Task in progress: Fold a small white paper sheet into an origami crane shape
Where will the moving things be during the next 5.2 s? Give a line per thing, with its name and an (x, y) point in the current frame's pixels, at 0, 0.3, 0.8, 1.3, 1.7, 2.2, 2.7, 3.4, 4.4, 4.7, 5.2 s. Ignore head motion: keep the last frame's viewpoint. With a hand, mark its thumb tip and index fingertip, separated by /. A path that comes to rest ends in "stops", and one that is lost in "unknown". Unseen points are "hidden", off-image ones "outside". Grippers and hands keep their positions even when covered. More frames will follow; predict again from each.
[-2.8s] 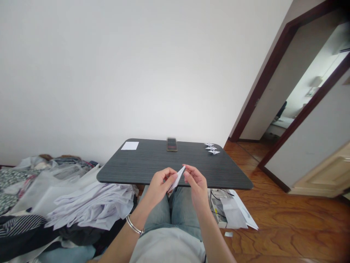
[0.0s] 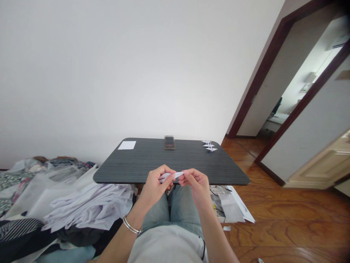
right hand: (185, 171)/(182, 174) (185, 171)/(183, 177) (183, 172)/(180, 176) (183, 172)/(181, 176) (180, 175)/(180, 173) (184, 173)/(185, 173) (181, 173)/(180, 174) (177, 175)/(177, 179) (179, 174)/(178, 180) (182, 172)/(182, 177) (185, 170)/(184, 175)

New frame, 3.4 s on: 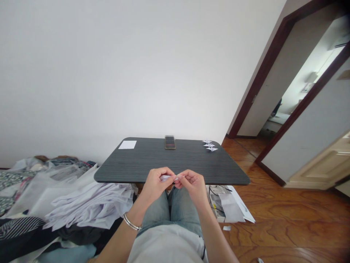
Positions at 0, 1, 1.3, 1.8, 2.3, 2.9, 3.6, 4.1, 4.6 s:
left hand: (175, 177)/(175, 182) (176, 176)/(176, 180) (172, 176)/(172, 179) (171, 175)/(171, 178) (172, 174)/(171, 177) (174, 178)/(174, 175) (175, 178)/(173, 175) (174, 178)/(174, 176) (173, 172)/(174, 171)
right hand: (178, 175)/(177, 179) (179, 174)/(178, 180) (182, 172)/(182, 177) (185, 170)/(184, 175) (184, 173)/(184, 172) (184, 174)/(183, 174) (183, 173)/(182, 174) (183, 173)/(181, 178) (182, 173)/(180, 175)

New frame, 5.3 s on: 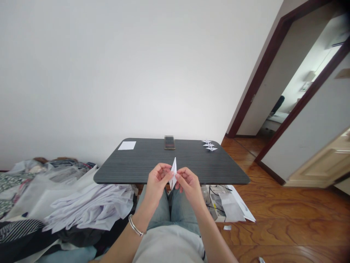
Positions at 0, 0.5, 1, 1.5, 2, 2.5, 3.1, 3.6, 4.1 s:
partly folded white origami paper: (173, 173) (174, 177) (179, 173) (178, 175) stops
left hand: (175, 172)/(171, 169) (172, 167)/(172, 170) (173, 168)/(170, 171) (172, 171)/(171, 170) (171, 175)/(169, 174) (170, 177)/(169, 179) (172, 176)/(171, 175) (172, 178)/(169, 179) (171, 177)/(172, 176)
right hand: (176, 174)/(177, 177) (176, 177)/(179, 185) (177, 175)/(175, 182) (181, 174)/(180, 183) stops

